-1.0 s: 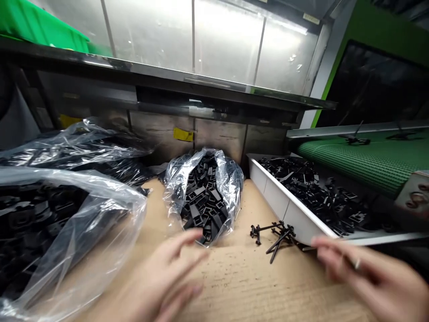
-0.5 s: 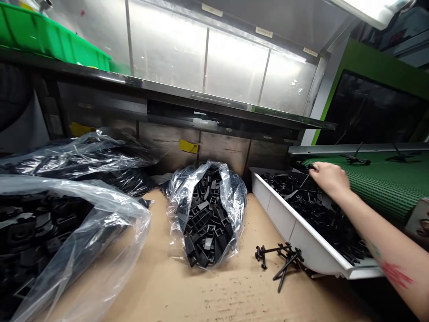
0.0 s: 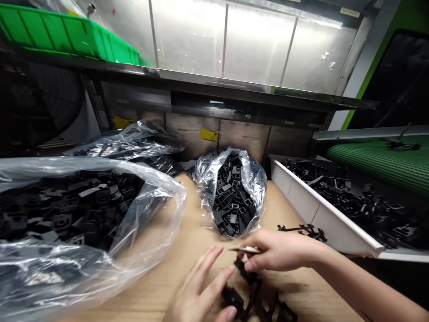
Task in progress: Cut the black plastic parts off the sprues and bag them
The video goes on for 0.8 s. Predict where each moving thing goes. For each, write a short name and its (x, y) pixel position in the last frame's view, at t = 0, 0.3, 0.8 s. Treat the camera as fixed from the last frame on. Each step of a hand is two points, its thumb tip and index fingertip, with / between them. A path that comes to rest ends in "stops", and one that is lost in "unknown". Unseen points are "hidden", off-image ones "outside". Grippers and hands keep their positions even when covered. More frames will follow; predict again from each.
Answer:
small trimming knife: (247, 250) (269, 264) (249, 258)
black plastic sprue with parts: (255, 295) (245, 281) (239, 283)
right hand: (253, 261)/(257, 261) (257, 271)/(249, 255) (246, 266)/(250, 282)

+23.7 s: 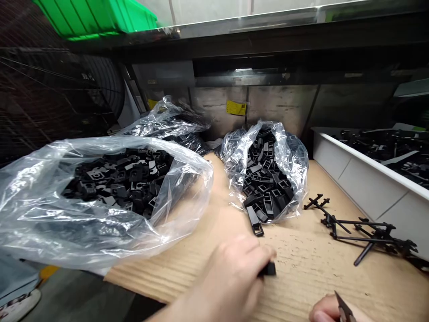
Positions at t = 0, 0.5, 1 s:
handful of black plastic parts: (267, 268) (263, 152) hidden
left hand: (261, 264)/(274, 258) (267, 171)/(267, 156) (237, 164)/(237, 158)

